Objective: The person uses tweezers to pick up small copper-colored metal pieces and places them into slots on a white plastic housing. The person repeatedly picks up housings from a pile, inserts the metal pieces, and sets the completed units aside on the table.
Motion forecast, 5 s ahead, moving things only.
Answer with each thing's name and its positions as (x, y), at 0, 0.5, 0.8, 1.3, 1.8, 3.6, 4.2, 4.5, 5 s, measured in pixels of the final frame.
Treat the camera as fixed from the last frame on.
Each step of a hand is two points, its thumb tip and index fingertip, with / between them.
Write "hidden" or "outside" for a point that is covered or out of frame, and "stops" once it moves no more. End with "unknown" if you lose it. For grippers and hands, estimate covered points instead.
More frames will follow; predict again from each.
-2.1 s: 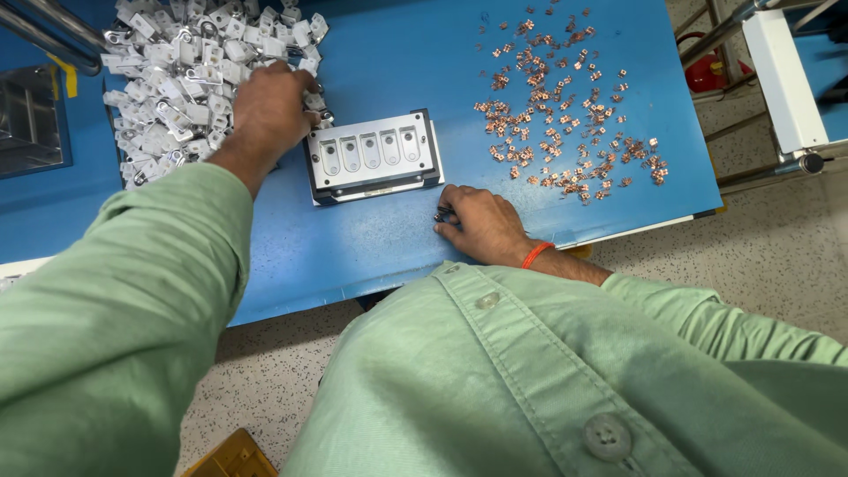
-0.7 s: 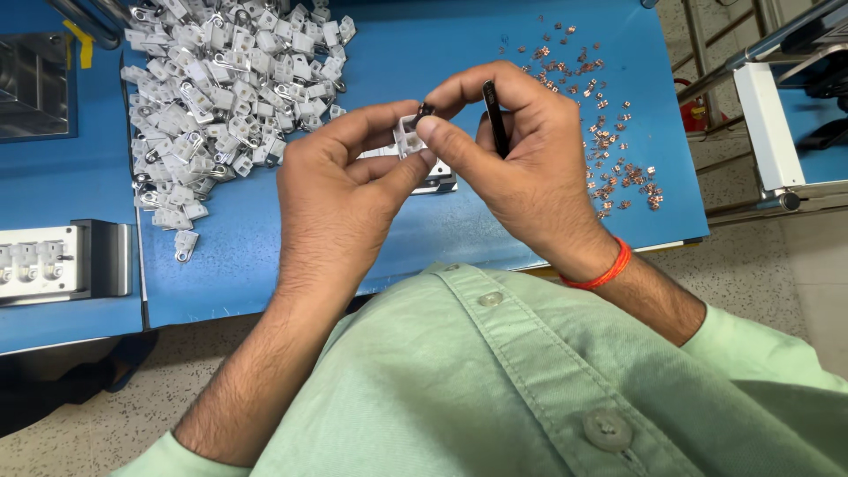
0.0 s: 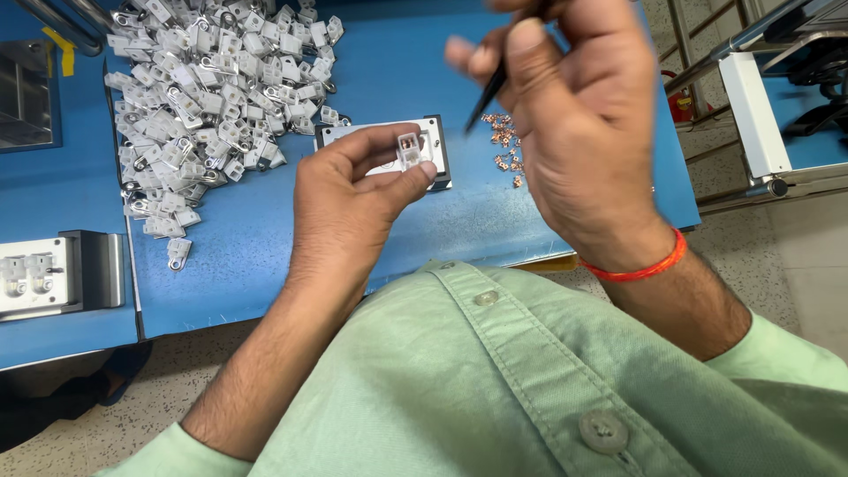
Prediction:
black tweezers: (501, 73) (498, 74) (533, 56) (579, 129) (583, 134) (634, 144) (640, 139) (642, 143) (634, 148)
white plastic housing: (409, 150) (432, 144) (361, 140) (344, 139) (354, 135) stops
handful of small black plastic inserts: hidden hidden hidden hidden hidden hidden hidden (476, 129) (480, 179)
left hand: (429, 170)/(417, 134) (443, 170)/(431, 127) (382, 153)/(368, 122) (353, 154)/(335, 128) (385, 28)/outside unknown
right hand: (501, 48)/(496, 31) (484, 67)/(505, 77) (560, 24)/(570, 18) (591, 104)/(592, 92) (592, 105)/(586, 92) (649, 116)/(635, 101) (656, 112)/(645, 96) (655, 117)/(645, 100) (647, 122)/(635, 107)

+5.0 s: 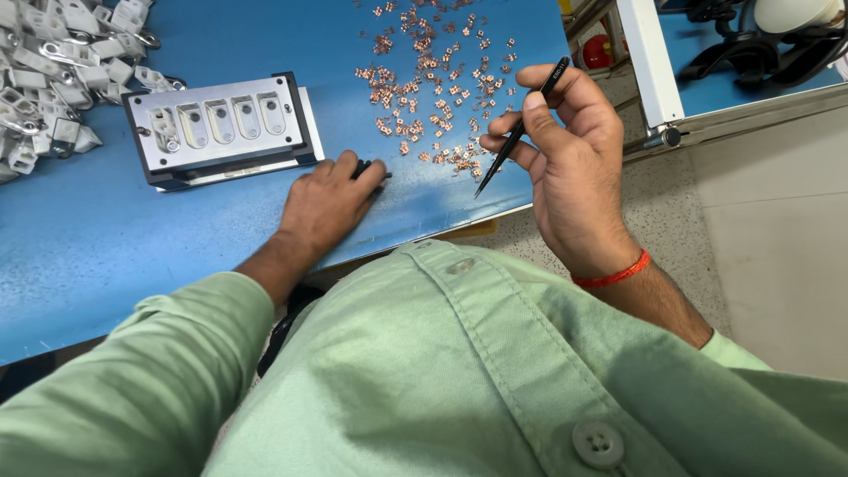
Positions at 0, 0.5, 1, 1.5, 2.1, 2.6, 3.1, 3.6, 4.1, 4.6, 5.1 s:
black tweezers: (522, 127) (516, 126) (506, 130) (524, 114) (435, 121) (427, 131) (414, 148) (384, 121) (328, 125) (330, 122) (353, 131)
handful of small black plastic inserts: (360, 172) (306, 202) (287, 208) (252, 209) stops
small black plastic insert: hidden hidden hidden hidden hidden hidden (326, 188) (320, 164) (282, 167) (281, 171) (282, 143)
small copper contact piece: hidden hidden hidden hidden hidden hidden (403, 155) (334, 161) (282, 166) (281, 168) (288, 145)
left hand: (376, 192)/(373, 174) (294, 239)/(296, 191) (267, 249)/(240, 190) (334, 193)/(357, 156) (351, 164)/(370, 148) (327, 192)/(338, 182) (312, 189)/(322, 179) (297, 175)/(310, 161) (263, 168)/(284, 160) (268, 161)/(260, 138) (278, 139)/(287, 125)
right hand: (532, 97)/(519, 81) (526, 97)/(514, 81) (512, 99)/(499, 85) (508, 111)/(494, 99) (424, 138)/(428, 123) (429, 144)/(431, 139) (413, 173)/(417, 157) (351, 165)/(353, 151) (286, 176)/(293, 157) (284, 179)/(283, 151) (288, 145)/(289, 133)

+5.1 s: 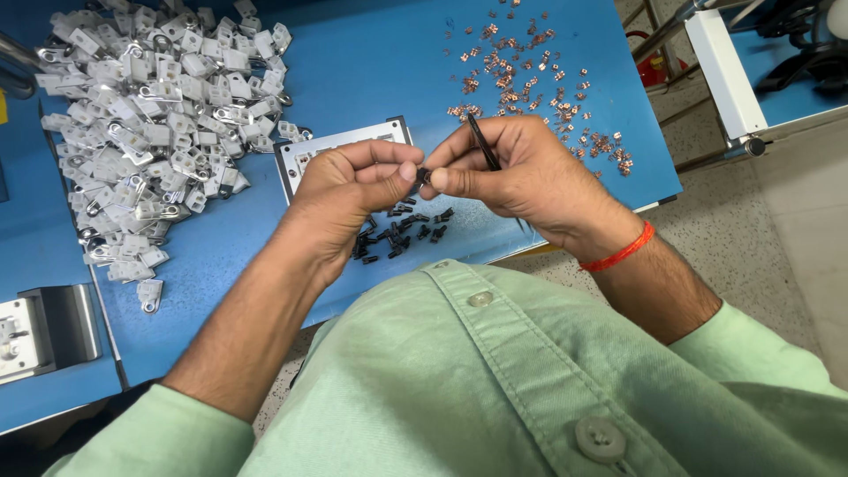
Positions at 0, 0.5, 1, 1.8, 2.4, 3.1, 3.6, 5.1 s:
black tweezers: (493, 162) (503, 149) (506, 149) (501, 156) (530, 130) (512, 53) (516, 61) (532, 54)
white plastic housing: hidden hidden hidden hidden (286, 101) (382, 133) (407, 126) (405, 142)
small black plastic insert: (423, 176) (427, 145) (430, 141) (436, 148) (443, 120) (402, 116) (422, 121) (411, 131)
small copper contact piece: (428, 178) (433, 147) (437, 143) hidden hidden hidden hidden hidden
left hand: (417, 172)/(420, 160) (413, 139)/(414, 129) (412, 134)/(411, 121) (412, 142)/(390, 109) (293, 117)/(293, 97) (395, 135)/(413, 114) (424, 147)/(434, 91) (429, 168)/(423, 117)
right hand: (438, 178)/(432, 167) (452, 148)/(445, 146) (458, 139)/(451, 143) (454, 142)/(435, 140) (464, 125)/(455, 117) (431, 117)/(430, 99) (438, 127)/(452, 115) (510, 65)/(503, 69)

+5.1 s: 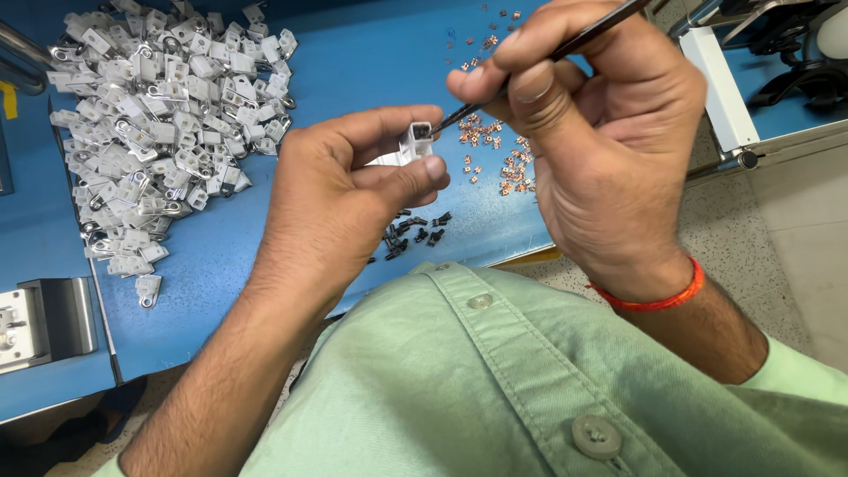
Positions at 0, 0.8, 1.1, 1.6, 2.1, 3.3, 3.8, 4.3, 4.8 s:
black tweezers: (543, 60) (565, 58) (549, 132) (478, 171) (517, 194) (467, 185) (503, 154) (468, 120) (448, 129)
white plastic housing: (417, 142) (322, 139) (325, 157) (327, 167) (327, 167) (327, 167) (327, 167) hidden hidden
white plastic housing: hidden hidden hidden hidden hidden (232, 185) (235, 180) (305, 165) (375, 163)
small black plastic insert: hidden hidden hidden hidden hidden (422, 199) (444, 162) (388, 137) (381, 160)
small copper contact piece: hidden hidden hidden (470, 178) (479, 180) (426, 197) hidden hidden hidden
left hand: (437, 169)/(433, 120) (341, 152)/(331, 127) (335, 174)/(323, 146) (272, 184)/(254, 166) (386, 247)/(381, 229) (420, 199)/(410, 165) (246, 196)/(221, 162) (309, 186)/(307, 142) (392, 182)/(385, 124)
right hand: (522, 70)/(514, 74) (568, 47)/(557, 43) (531, 131)/(521, 120) (471, 186)/(478, 172) (485, 182)/(482, 188) (430, 203)/(416, 189) (453, 173)/(450, 153) (408, 149)/(405, 122) (391, 162)/(393, 130)

